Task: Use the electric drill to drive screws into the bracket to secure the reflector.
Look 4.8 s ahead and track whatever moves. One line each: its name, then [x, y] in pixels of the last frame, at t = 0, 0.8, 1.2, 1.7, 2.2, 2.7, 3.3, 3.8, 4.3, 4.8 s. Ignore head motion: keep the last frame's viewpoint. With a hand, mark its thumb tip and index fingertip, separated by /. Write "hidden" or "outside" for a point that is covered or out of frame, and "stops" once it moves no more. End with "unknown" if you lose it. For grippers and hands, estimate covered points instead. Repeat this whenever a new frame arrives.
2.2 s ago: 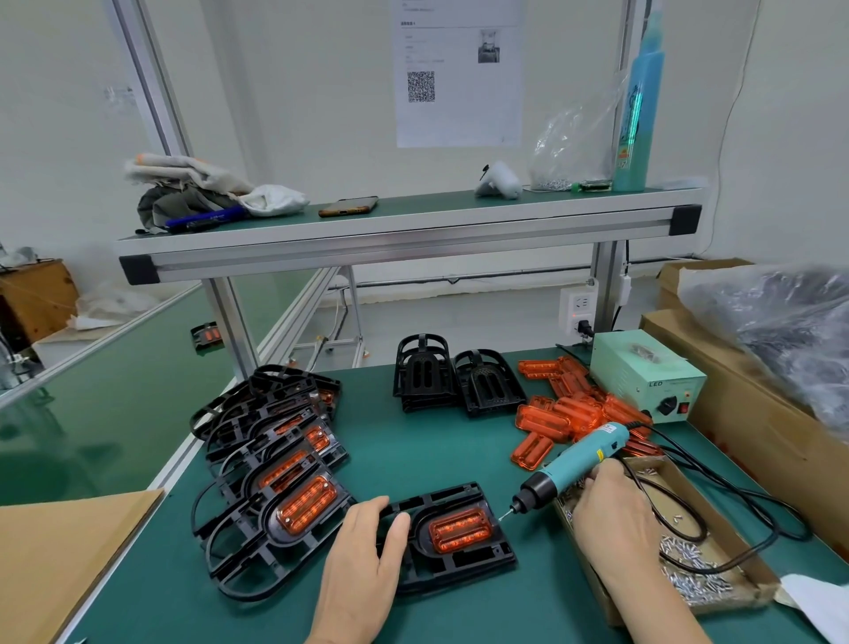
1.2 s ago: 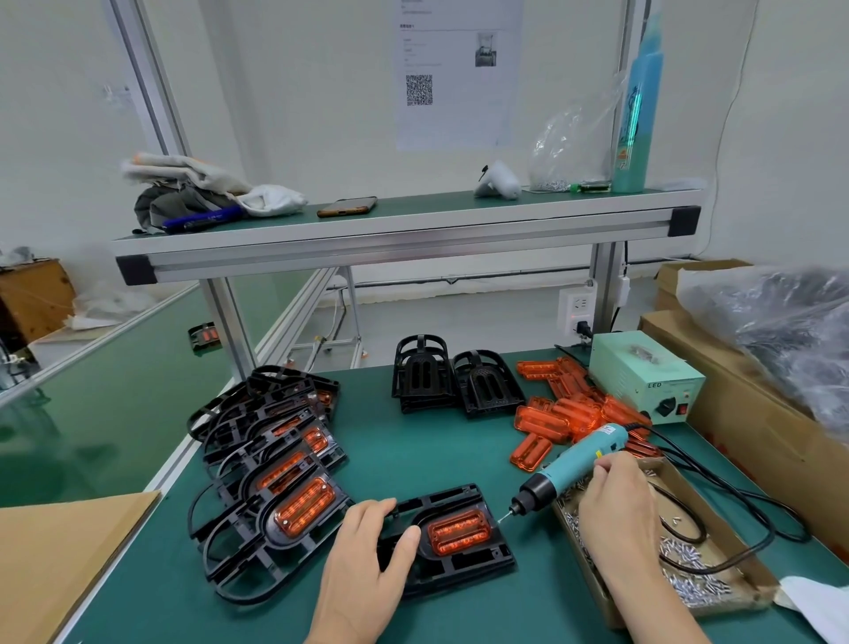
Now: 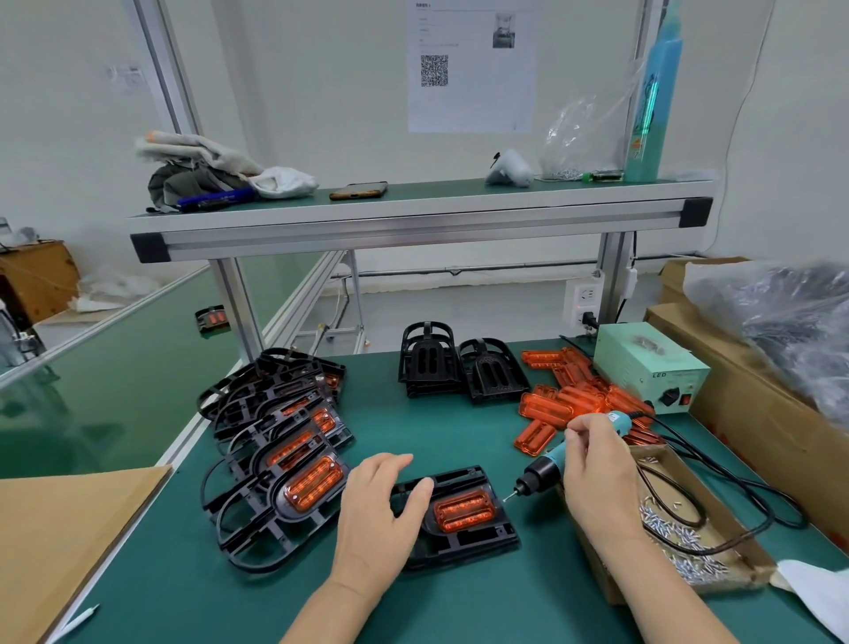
teal electric screwdriver: [568, 455] [568, 455] [568, 455] [568, 455] [568, 455] [575, 453] [594, 428] [608, 418] [603, 420] [593, 415]
small silver screw: hidden hidden hidden [514, 420] hidden hidden hidden [508, 475] [497, 476] [488, 468]
left hand: [426, 477]/[416, 454] [426, 459]/[429, 465] [476, 453]/[477, 427] [514, 426]/[517, 418] [473, 421]/[473, 416] [477, 459]/[473, 448] [488, 474]/[485, 469] [501, 480]/[492, 476] [493, 485]/[488, 483] [485, 475]/[486, 477]
right hand: [572, 432]/[568, 432] [575, 433]/[572, 430] [554, 420]/[556, 418] [518, 411]/[519, 410] [569, 398]/[581, 403] [563, 423]/[608, 443] [587, 381]/[579, 391] [593, 376]/[597, 390] [586, 380]/[593, 393] [578, 373]/[585, 389]

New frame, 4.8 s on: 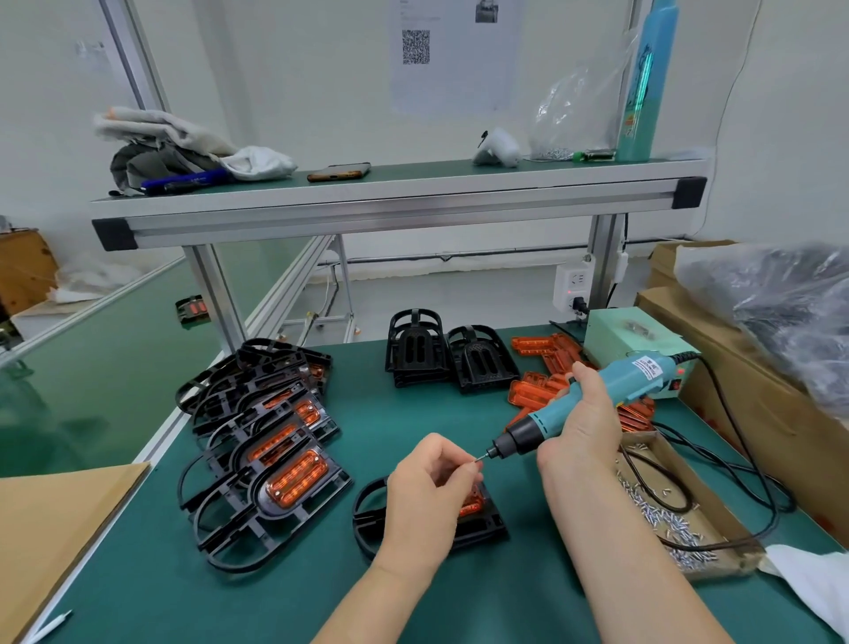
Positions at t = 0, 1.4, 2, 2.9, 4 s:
teal electric screwdriver: [584, 405] [548, 383] [520, 383] [515, 388] [599, 422]
small silver screw: [476, 461] [482, 478] hidden hidden hidden
left hand: [473, 467]/[473, 470] [477, 549]/[461, 473] stops
right hand: [568, 361]/[575, 377] [516, 355]/[524, 366] [484, 368]/[494, 381] [471, 382]/[487, 394] [599, 377]/[588, 394]

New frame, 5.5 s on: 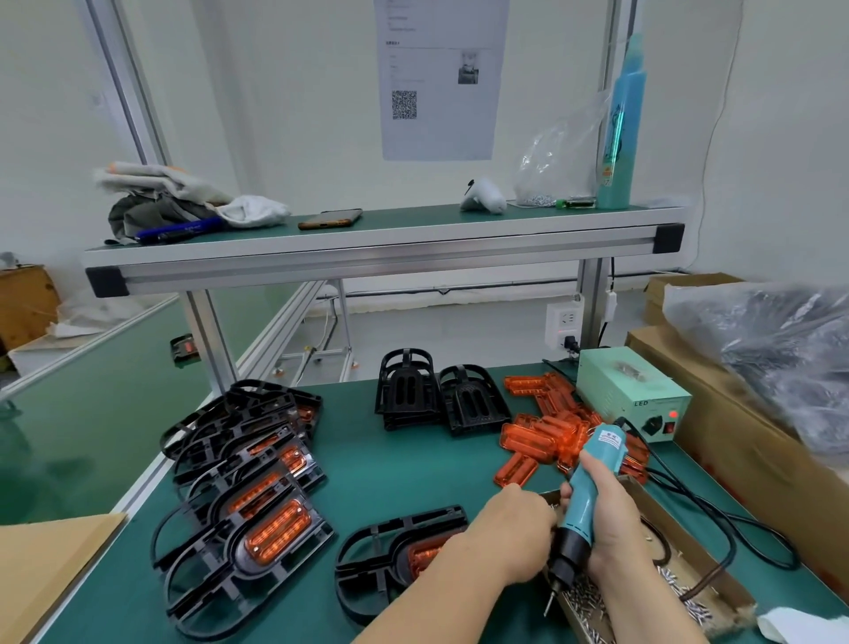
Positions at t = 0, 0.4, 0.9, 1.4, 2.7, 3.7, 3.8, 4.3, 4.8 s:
teal electric screwdriver: [588, 501] [589, 502] [590, 502] [593, 499] [586, 483] [597, 473] [595, 472] [574, 465] [572, 440]
small silver screw: hidden hidden hidden hidden [505, 532] [502, 507] [501, 506] [488, 500] [473, 498]
left hand: [543, 519]/[533, 525] [533, 525]/[538, 518] [545, 513]/[549, 511] [514, 495]/[540, 499] [504, 532]/[502, 533] [497, 515]/[495, 514] [497, 513]/[496, 511] [489, 508]/[489, 506] [444, 512]/[420, 473]
right hand: [574, 450]/[569, 469] [576, 450]/[571, 468] [578, 450]/[572, 468] [575, 444]/[574, 461] [585, 433]/[589, 446] [594, 428]/[598, 443] [592, 427]/[595, 442] [569, 418]/[571, 435] [562, 397]/[568, 411]

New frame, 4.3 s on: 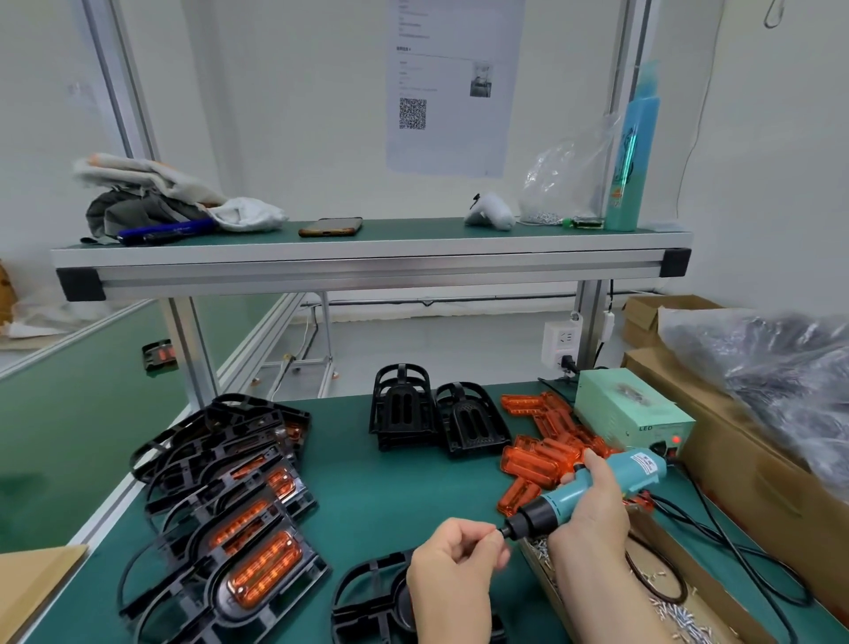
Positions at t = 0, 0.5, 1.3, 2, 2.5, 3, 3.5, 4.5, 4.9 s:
teal electric screwdriver: [585, 494] [583, 467] [534, 448] [473, 449] [434, 451] [425, 456] [450, 467] [585, 515] [593, 524]
black bracket with orange reflector: [411, 608] [411, 608] [411, 608] [411, 608] [411, 608] [411, 608] [411, 608] [424, 580] [428, 578]
small silver screw: [499, 534] [478, 529] [459, 572] hidden hidden hidden hidden hidden hidden
left hand: [499, 542]/[501, 541] [456, 549]/[427, 504] outside/[410, 520] outside/[411, 521] outside/[410, 520] outside/[415, 524] [457, 643]/[416, 517] [438, 588]/[402, 504] [445, 606]/[400, 506]
right hand: [579, 444]/[581, 461] [573, 421]/[577, 437] [507, 411]/[518, 418] [440, 425]/[452, 431] [397, 446]/[417, 456] [390, 459]/[415, 475] [407, 463]/[427, 476] [564, 474]/[577, 493] [572, 481]/[603, 504]

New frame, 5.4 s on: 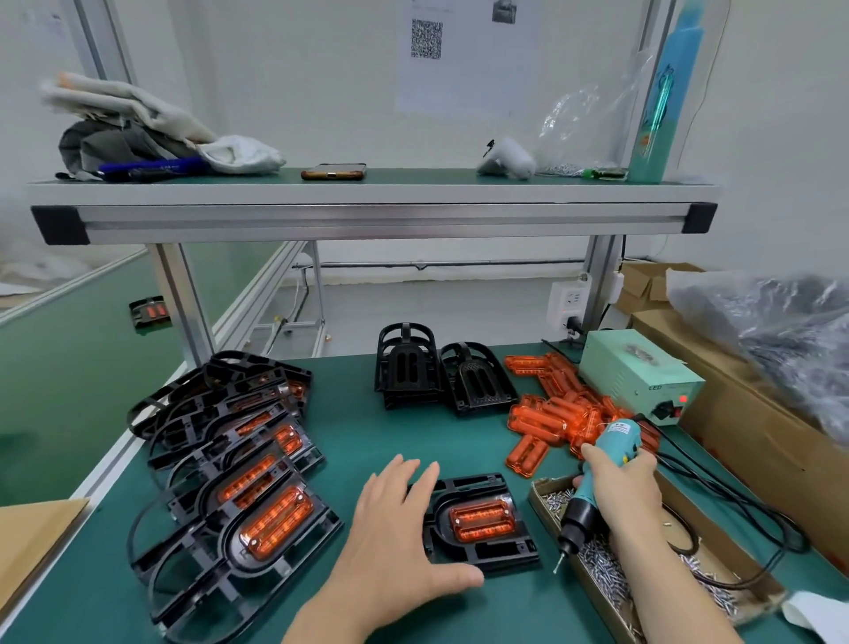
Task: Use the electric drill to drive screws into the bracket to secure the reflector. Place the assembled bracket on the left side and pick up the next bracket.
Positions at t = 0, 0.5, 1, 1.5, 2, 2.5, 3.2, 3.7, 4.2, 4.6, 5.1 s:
black bracket with orange reflector: [455, 527] [428, 525] [285, 553] [256, 506] stops
left hand: [484, 576]/[433, 453] [475, 558]/[426, 449] outside/[286, 541] [294, 617]/[288, 490] [316, 616]/[298, 505] [451, 589]/[434, 501] [465, 508]/[444, 459] stops

